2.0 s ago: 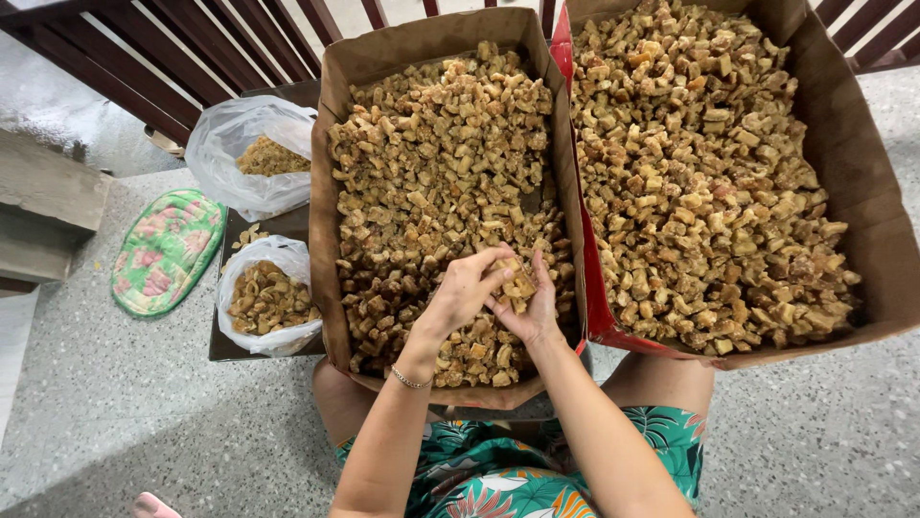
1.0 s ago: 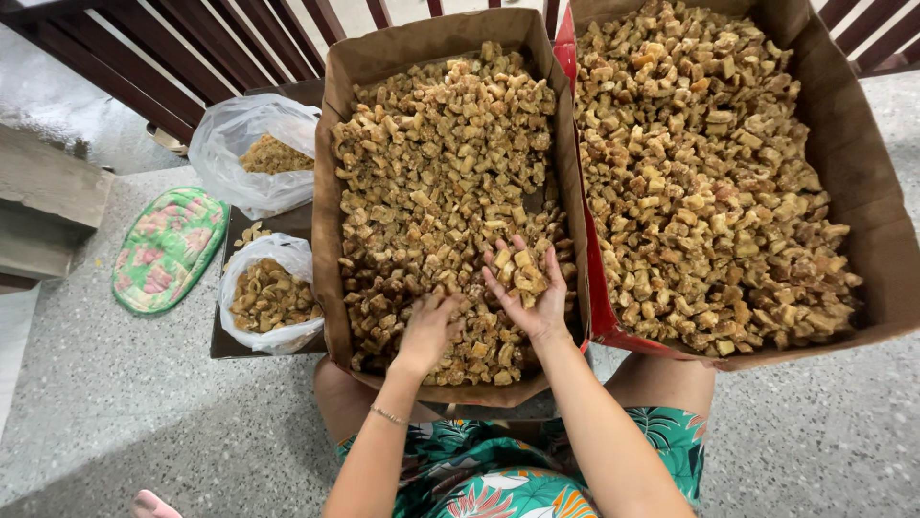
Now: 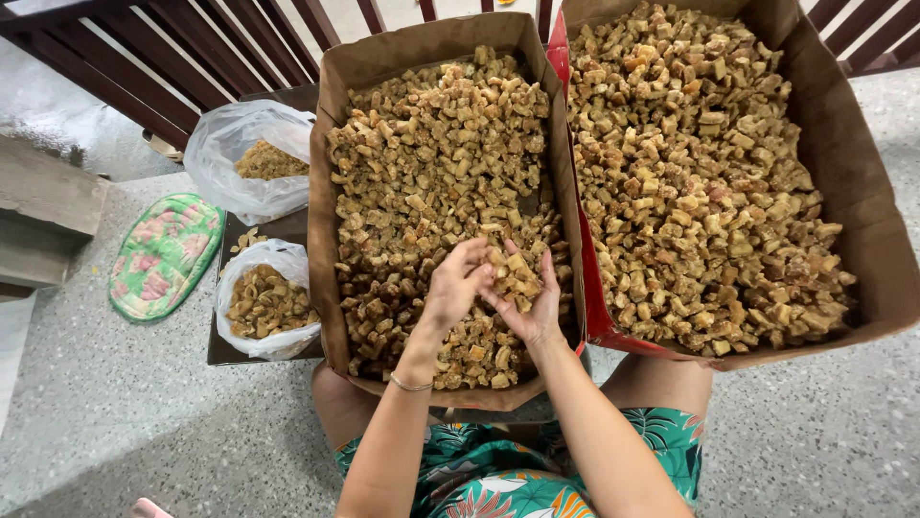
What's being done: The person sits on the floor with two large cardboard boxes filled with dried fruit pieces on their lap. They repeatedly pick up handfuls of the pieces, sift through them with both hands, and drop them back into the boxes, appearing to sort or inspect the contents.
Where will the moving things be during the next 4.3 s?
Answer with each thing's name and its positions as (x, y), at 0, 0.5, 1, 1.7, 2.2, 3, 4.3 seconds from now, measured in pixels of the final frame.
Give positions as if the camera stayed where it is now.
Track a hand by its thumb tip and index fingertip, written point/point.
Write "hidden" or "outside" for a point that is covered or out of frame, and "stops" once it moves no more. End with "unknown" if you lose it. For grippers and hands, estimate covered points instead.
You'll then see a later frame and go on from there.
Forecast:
handful of dried fruit pieces: (513, 278) (512, 279) (512, 279) (523, 279) (680, 221) hidden hidden
left hand: (483, 264)/(482, 241) (477, 262)/(496, 256) (460, 253)/(490, 259) (501, 295)/(506, 262) (449, 346)/(432, 314) (480, 380)/(442, 326) (480, 263)/(494, 245)
right hand: (550, 253)/(507, 241) (545, 254)/(509, 243) (543, 255)/(507, 245) (549, 252)/(518, 240) (726, 191)/(700, 196) (543, 244)/(531, 247) (549, 255)/(496, 246)

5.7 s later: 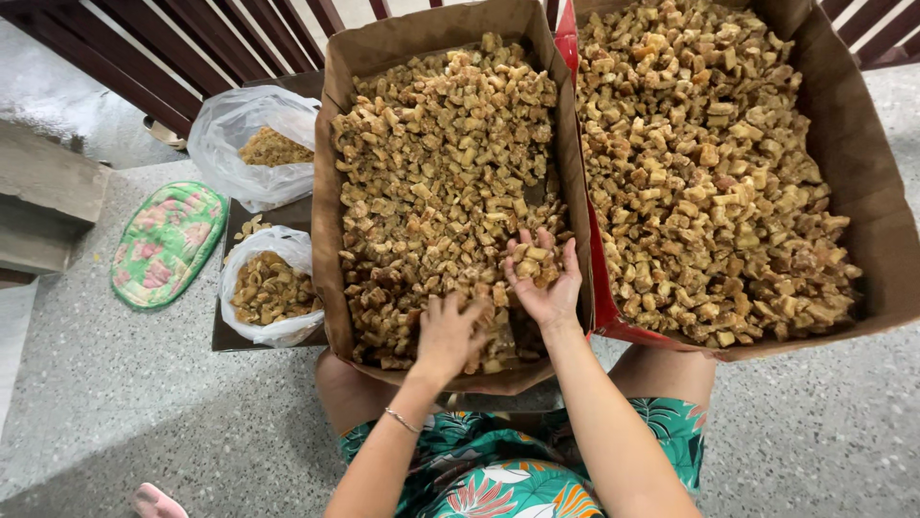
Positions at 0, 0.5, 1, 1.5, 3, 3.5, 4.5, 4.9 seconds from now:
handful of dried fruit pieces: (536, 263) (492, 280) (502, 278) (513, 269) (523, 268) stops
left hand: (486, 335)/(481, 304) (477, 267)/(482, 255) (496, 252)/(499, 244) (450, 248)/(466, 248) (449, 286)/(477, 284) (505, 252)/(516, 255) (471, 339)/(463, 319) (484, 284)/(487, 274)
right hand: (574, 240)/(543, 231) (524, 247)/(491, 240) (523, 247)/(494, 248) (543, 244)/(510, 239) (553, 243)/(527, 235) (543, 245)/(509, 239) (553, 244)/(528, 235) (553, 247)/(522, 235)

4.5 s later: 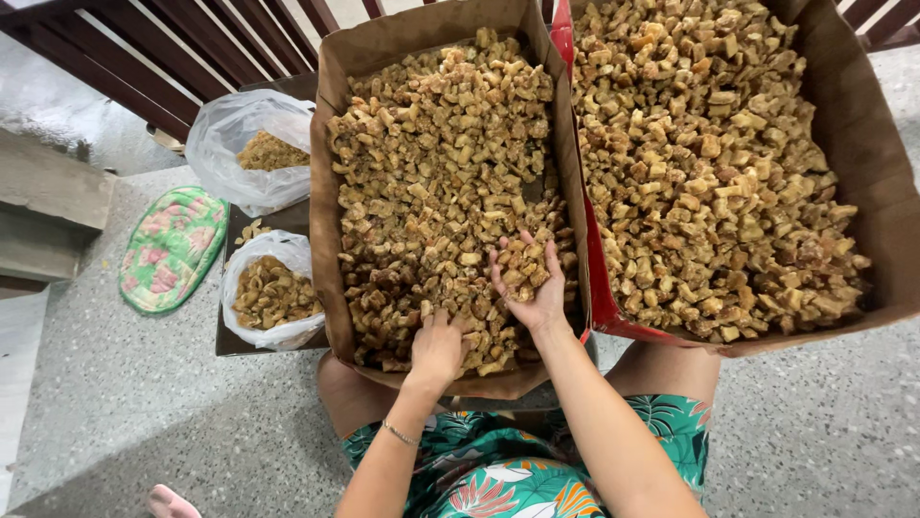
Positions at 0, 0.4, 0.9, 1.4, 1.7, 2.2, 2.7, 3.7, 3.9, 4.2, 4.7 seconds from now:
handful of dried fruit pieces: (523, 268) (522, 268) (548, 259) hidden hidden hidden hidden hidden hidden hidden hidden
few dried fruit pieces: hidden hidden hidden hidden hidden (514, 268) (505, 269) (498, 261) (498, 269) (493, 274) (515, 273)
left hand: (470, 340)/(462, 319) (482, 285)/(484, 274) (423, 283)/(425, 270) (443, 267)/(473, 239) (462, 259)/(473, 256) (424, 280)/(374, 251) (453, 315)/(429, 274) (468, 256)/(472, 254) (487, 271)/(480, 252) (487, 272)/(483, 254) (507, 292)/(511, 256)
right hand: (550, 242)/(525, 233) (550, 245)/(518, 234) (581, 225)/(556, 227) (747, 164)/(768, 151) (561, 207)/(550, 212) (534, 240)/(518, 242) (533, 243)/(516, 241) (514, 249)/(495, 237) (505, 255)/(489, 242) (503, 254)/(486, 247) (534, 243)/(503, 248)

